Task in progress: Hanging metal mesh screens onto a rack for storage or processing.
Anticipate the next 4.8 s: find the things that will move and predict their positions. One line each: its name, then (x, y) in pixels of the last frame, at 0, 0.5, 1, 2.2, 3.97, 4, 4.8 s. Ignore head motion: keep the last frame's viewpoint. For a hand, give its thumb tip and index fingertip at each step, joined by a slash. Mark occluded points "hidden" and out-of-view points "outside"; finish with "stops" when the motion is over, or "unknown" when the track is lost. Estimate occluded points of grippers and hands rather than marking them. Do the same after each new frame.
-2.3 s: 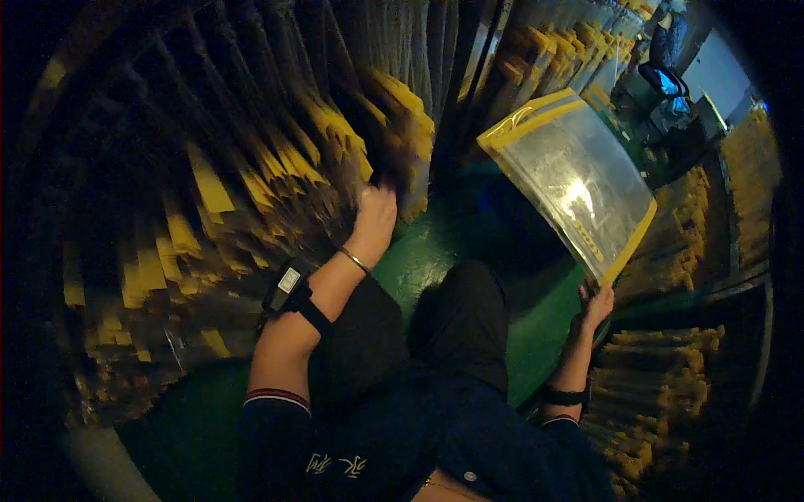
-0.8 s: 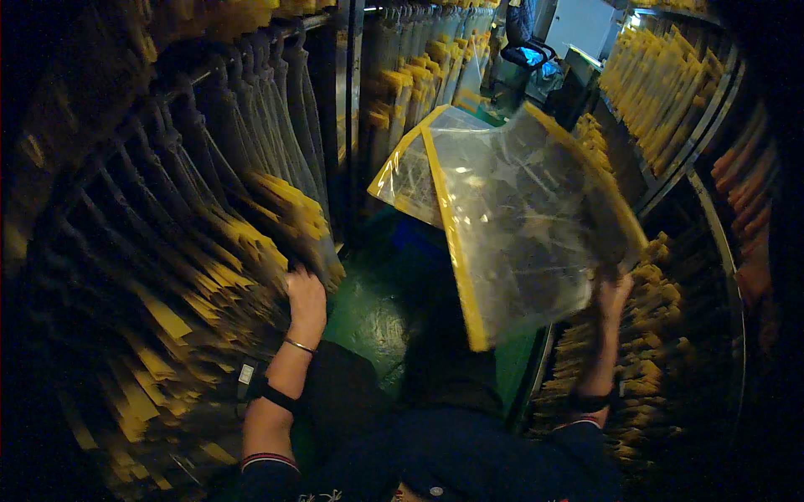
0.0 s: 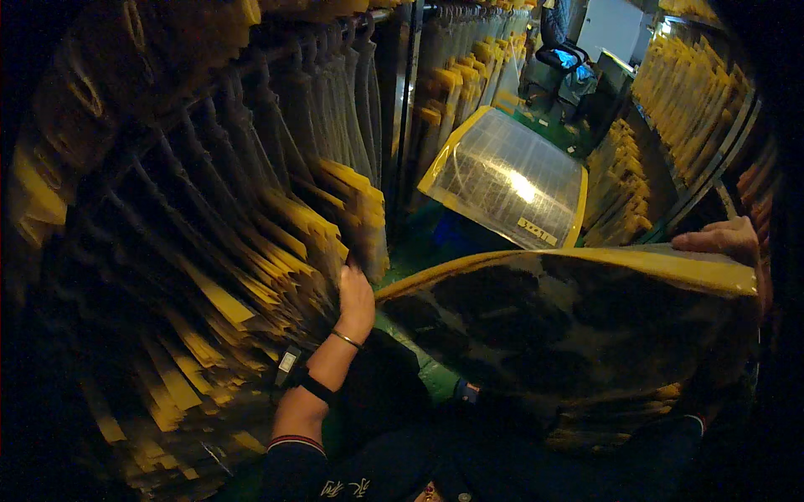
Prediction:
yellow-edged screen with dark oval patterns: (572, 320) (572, 281) (501, 250) hidden hidden hidden hidden
left hand: (361, 283)/(355, 263) (364, 274)/(358, 258) (362, 282)/(367, 269) (387, 325)/(394, 322) (338, 264)/(335, 250) (338, 264)/(335, 250) (345, 259)/(345, 241)
right hand: (709, 244)/(717, 231) (526, 341)/(531, 323) (540, 305)/(543, 287) (373, 285)/(365, 275) (388, 261)/(380, 250) (389, 262)/(380, 251) (381, 250)/(376, 239)

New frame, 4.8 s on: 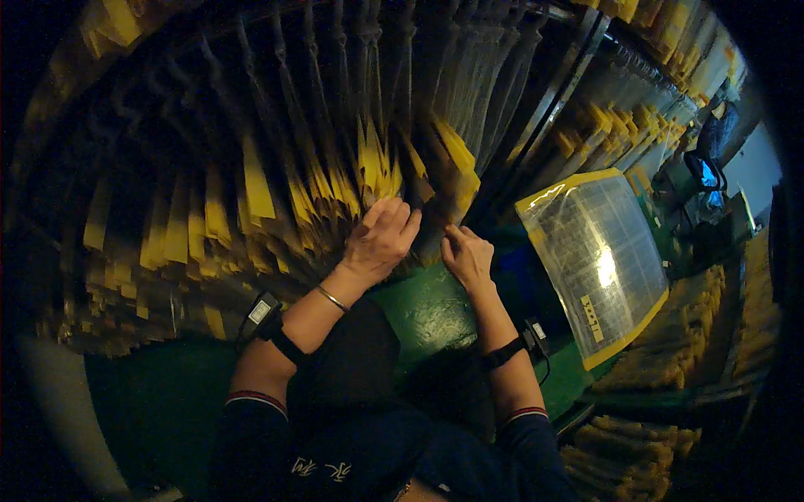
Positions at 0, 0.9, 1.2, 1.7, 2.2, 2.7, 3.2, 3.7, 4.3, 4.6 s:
left hand: (404, 229)/(414, 212) (403, 237)/(413, 213) (413, 236)/(418, 219) (401, 241)/(425, 220) (403, 244)/(425, 220) (411, 237)/(430, 214) (413, 244)/(425, 227) (411, 236)/(420, 209) (426, 237)/(425, 218) (428, 231)/(426, 220)
right hand: (443, 239)/(444, 227) (462, 209)/(471, 210) (458, 211)/(465, 198) (464, 205)/(469, 190) (461, 212)/(468, 192) (463, 208)/(465, 192) (464, 196)/(473, 185) (474, 188)/(482, 181) (483, 188)/(485, 180) (482, 186)/(485, 179)

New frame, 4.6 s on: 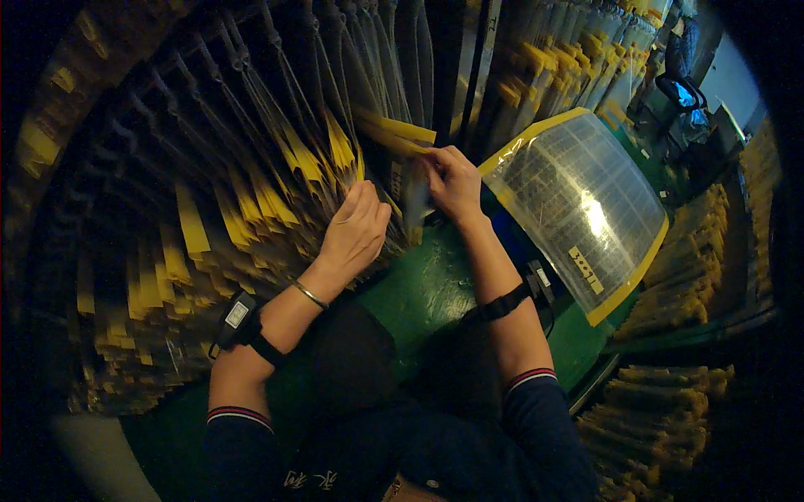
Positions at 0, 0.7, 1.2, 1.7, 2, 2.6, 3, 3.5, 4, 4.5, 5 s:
yellow-edged screen with rectangular panels: (579, 210) (579, 210) (579, 210) (579, 210) (579, 210) (579, 210) (579, 210) (579, 210) (579, 210) (596, 211) (604, 239)
left hand: (381, 220)/(375, 209) (374, 226)/(377, 214) (373, 216)/(379, 191) (377, 214)/(375, 200) (383, 202)/(380, 191) (396, 221)/(388, 220) (383, 227)/(377, 214) (397, 228)/(404, 202) (390, 240)/(394, 221) (389, 236)/(388, 224) (389, 238)/(387, 227)
right hand: (426, 160)/(427, 152) (404, 181)/(409, 164) (414, 165)/(415, 155) (423, 164)/(421, 151) (418, 178)/(412, 159) (420, 186)/(425, 158) (383, 171)/(405, 151) (434, 196)/(442, 161) (595, 314)/(602, 318) (591, 305)/(588, 312) (625, 372)/(624, 349)

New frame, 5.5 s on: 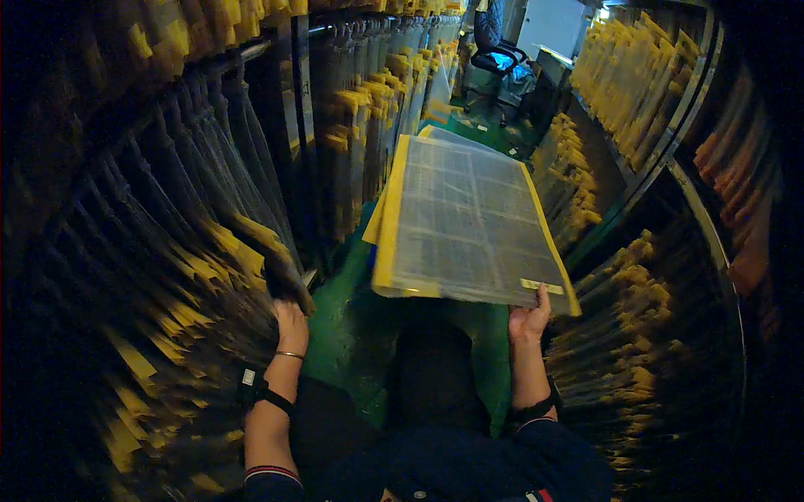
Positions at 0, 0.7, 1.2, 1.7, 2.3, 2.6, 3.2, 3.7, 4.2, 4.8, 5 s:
yellow-edged screen with rectangular panels: (469, 223) (513, 245) (473, 262) (352, 329) (417, 262) (391, 263) (271, 259) hidden hidden hidden hidden
left hand: (294, 311)/(288, 305) (314, 308)/(307, 295) (320, 315)/(313, 305) (320, 314)/(313, 301) (316, 315)/(311, 299) (310, 315)/(306, 304) (293, 315)/(296, 305) (292, 308)/(305, 298) (300, 325)/(301, 306) (307, 304)/(305, 287) (299, 310)/(301, 285)
right hand: (536, 279)/(524, 274) (592, 292)/(579, 292) (630, 297)/(634, 282) (568, 310)/(552, 285) (565, 284)/(569, 264) (490, 308)/(494, 287) (300, 296)/(297, 277) (294, 302)/(291, 295) (298, 305)/(283, 287) (317, 244)/(302, 232) (317, 242)/(303, 229)

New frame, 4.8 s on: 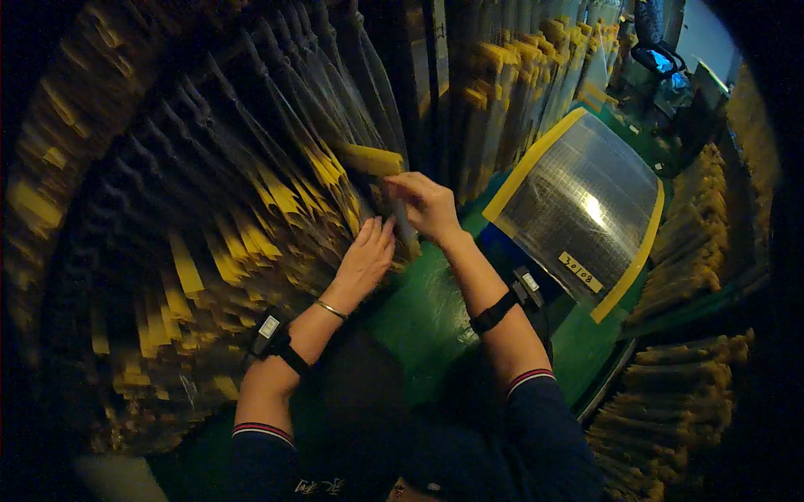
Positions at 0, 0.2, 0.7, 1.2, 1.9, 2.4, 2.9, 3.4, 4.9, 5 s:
left hand: (383, 255)/(387, 236) (373, 259)/(383, 234) (377, 258)/(388, 232) (372, 263)/(374, 242) (355, 221)/(348, 202) (352, 215)/(347, 215) (366, 215)/(355, 190) (355, 218)/(364, 191) (364, 229)/(369, 204) (364, 230)/(369, 204)
right hand: (408, 195)/(392, 178) (409, 193)/(395, 175) (401, 198)/(402, 194) (406, 187)/(408, 184) (389, 210)/(384, 197) (397, 193)/(397, 186) (400, 200)/(389, 188) (385, 202)/(385, 197) (393, 191)/(398, 196) (391, 194)/(396, 198)

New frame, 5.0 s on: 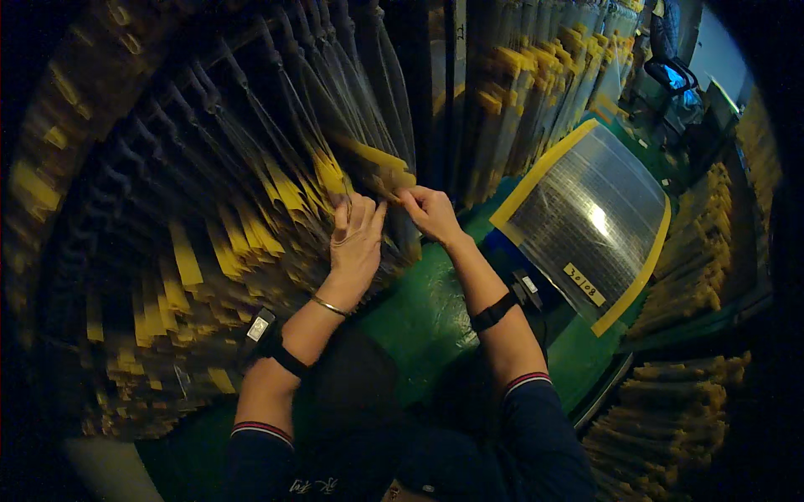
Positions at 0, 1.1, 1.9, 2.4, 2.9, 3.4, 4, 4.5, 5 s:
yellow-edged screen with fine dark grid: (588, 220) (588, 220) (588, 220) (588, 220) (588, 220) (588, 220) (588, 212) (614, 277) (630, 310)
left hand: (372, 226)/(378, 200) (368, 231)/(372, 199) (372, 217)/(361, 200) (369, 232)/(366, 212) (413, 242)/(414, 225) (403, 237)/(397, 233) (392, 255)/(394, 233) (407, 257)/(408, 243) (404, 254)/(403, 230)
right hand: (401, 191)/(405, 195) (404, 186)/(397, 176) (393, 204)/(396, 190) (406, 185)/(408, 181) (418, 197)/(400, 187) (420, 210)/(403, 191) (598, 312)/(595, 313) (629, 361)/(624, 358) (699, 409)/(716, 390)

